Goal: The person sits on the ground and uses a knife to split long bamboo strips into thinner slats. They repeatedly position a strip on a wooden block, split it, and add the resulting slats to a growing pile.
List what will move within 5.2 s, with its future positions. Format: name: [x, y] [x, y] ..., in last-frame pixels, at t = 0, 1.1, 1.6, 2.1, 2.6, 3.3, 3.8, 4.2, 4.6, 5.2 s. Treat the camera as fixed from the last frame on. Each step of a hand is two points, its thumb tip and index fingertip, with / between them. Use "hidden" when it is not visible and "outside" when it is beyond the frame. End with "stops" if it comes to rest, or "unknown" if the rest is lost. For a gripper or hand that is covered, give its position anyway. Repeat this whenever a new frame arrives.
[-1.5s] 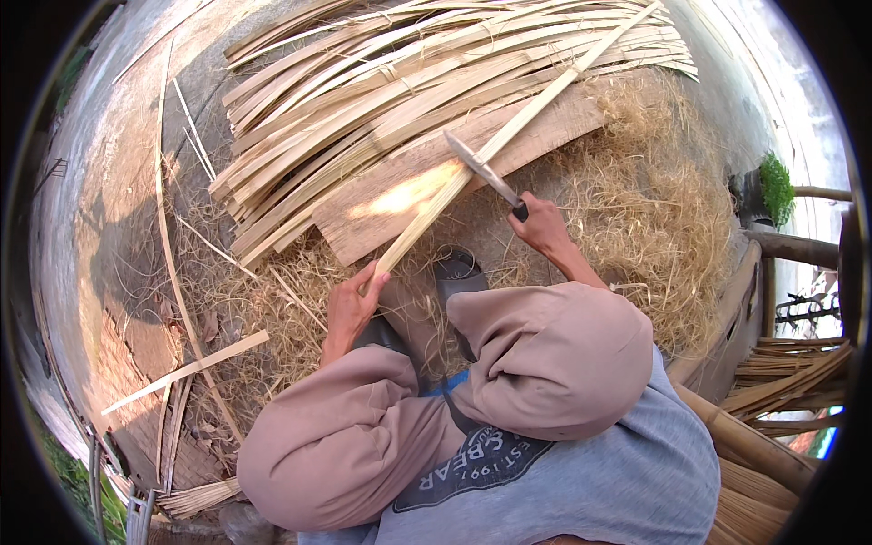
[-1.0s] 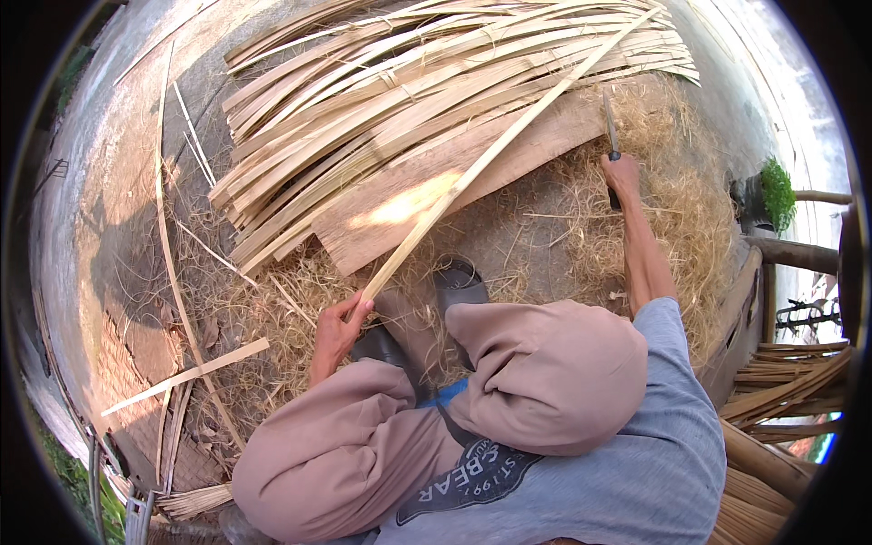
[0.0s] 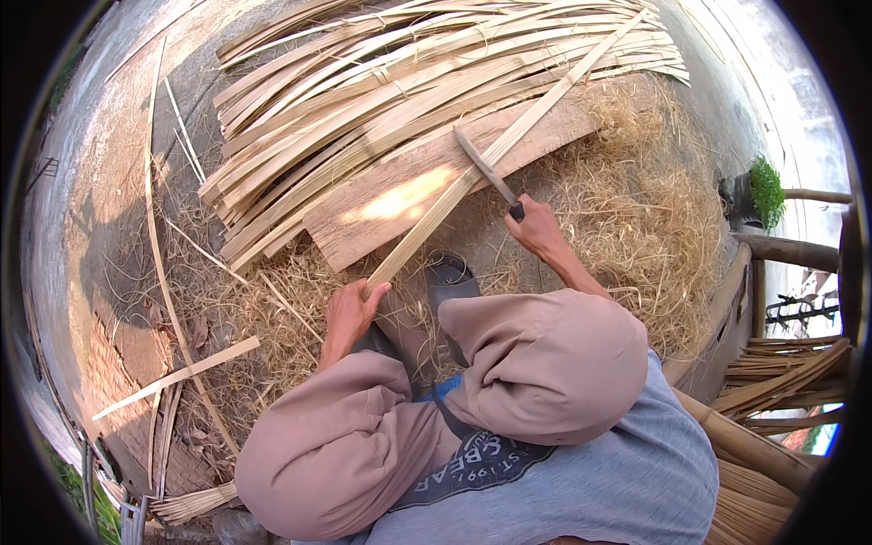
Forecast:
black-handled knife: [493, 178] [532, 160] [554, 153] [450, 241] [463, 225] [559, 145] [517, 188] [497, 201] [497, 205] [478, 197]
long flat bamboo strip: [495, 153] [501, 157] [506, 160] [500, 153] [499, 154] [500, 145] [489, 141] stops
left hand: [390, 283]/[371, 294] [386, 275]/[369, 282] [377, 279]/[366, 284] [392, 283]/[381, 296] [394, 282]/[380, 299] [388, 276]/[376, 290] [353, 285]/[321, 244] [377, 322]/[355, 260] [367, 310]/[353, 258] [533, 173]/[494, 128]
right hand: [515, 217]/[527, 215] [536, 205]/[548, 205] [552, 201]/[564, 203] [490, 250]/[503, 240] [493, 248]/[504, 238] [552, 173]/[563, 183] [515, 196]/[513, 223] [500, 210]/[506, 235] [495, 217]/[490, 242] [473, 242]/[478, 240]

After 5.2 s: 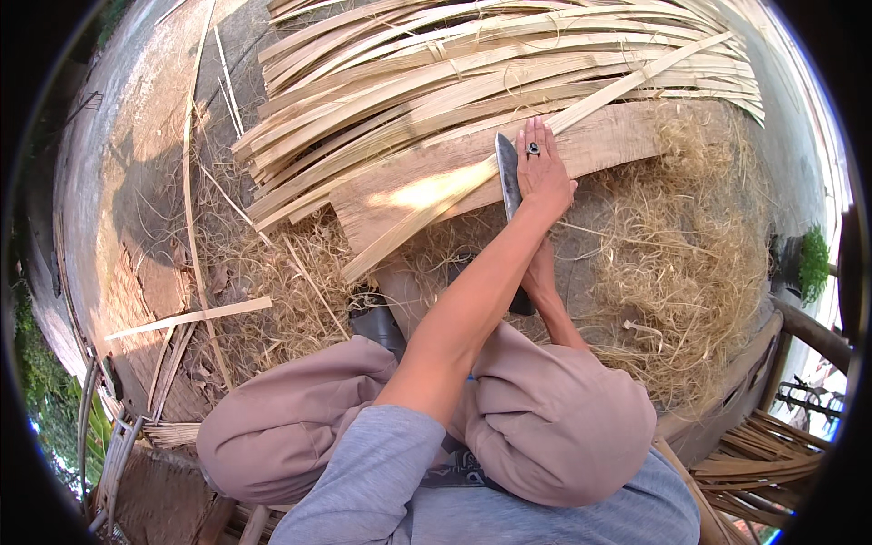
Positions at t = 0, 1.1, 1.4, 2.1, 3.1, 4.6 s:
black-handled knife: [511, 199] [465, 241] [463, 238] [421, 279] [453, 248] [497, 207]
right hand: [498, 246]/[504, 243] [481, 272]/[483, 255] [477, 280]/[478, 259] [449, 275]/[463, 285] [473, 273]/[480, 267] [457, 270]/[463, 274]

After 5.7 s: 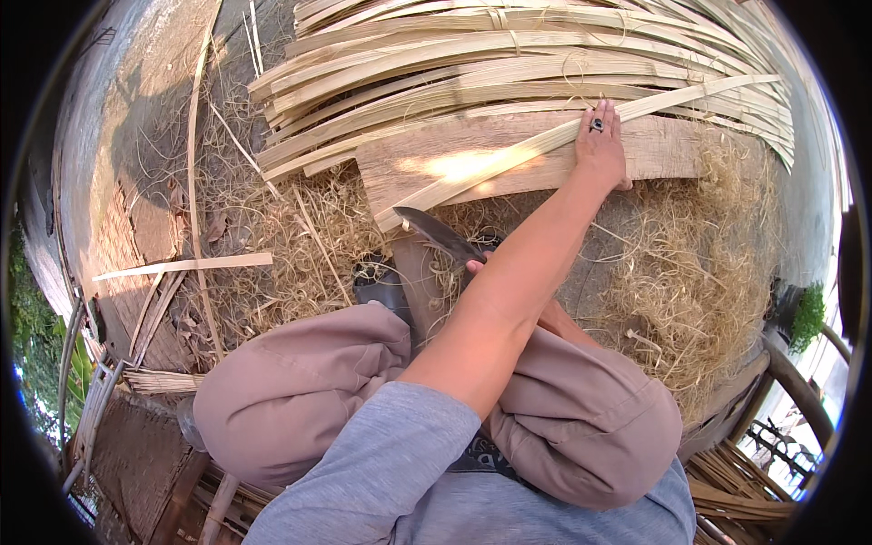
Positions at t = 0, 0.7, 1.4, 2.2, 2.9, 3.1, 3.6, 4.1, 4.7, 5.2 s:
black-handled knife: [459, 248] [453, 232] [438, 218] [409, 232] [445, 212] [423, 218] [457, 183] [416, 232] [622, 160] [526, 210]
long flat bamboo strip: hidden [579, 125] [572, 111] [563, 114] [568, 120] [566, 113] [561, 111] [573, 125] [587, 144] [583, 151]
right hand: [473, 265]/[482, 265] [472, 266]/[474, 260] [476, 243]/[479, 235] [447, 264]/[449, 252] [463, 250]/[466, 238] [454, 255]/[460, 237] [454, 231]/[458, 232] [432, 285]/[436, 260] [604, 199]/[619, 201] [531, 246]/[552, 258]

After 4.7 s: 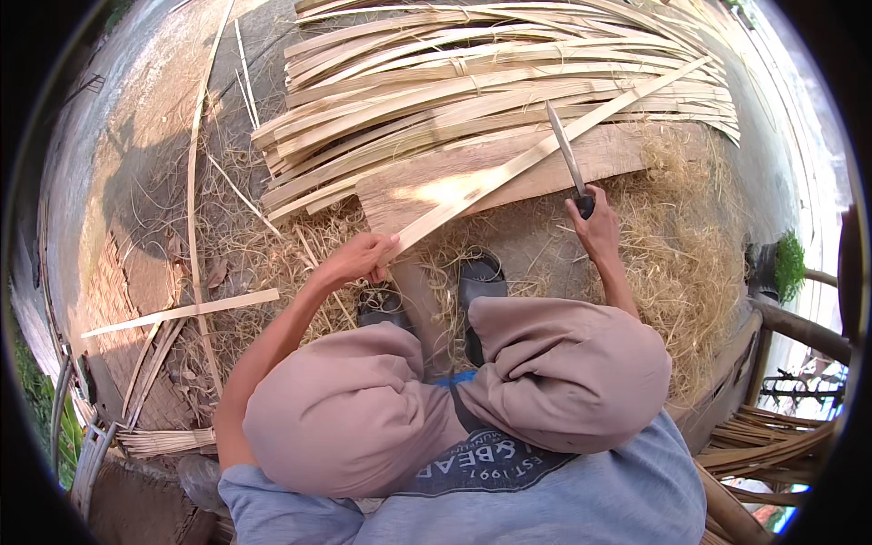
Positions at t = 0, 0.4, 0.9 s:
black-handled knife: [570, 163] [498, 224] [592, 169]
left hand: [392, 238]/[376, 266] [390, 244]/[391, 273] [355, 271]/[357, 293]
right hand: [562, 200]/[575, 199] [508, 253]/[529, 262] [590, 169]/[588, 198]

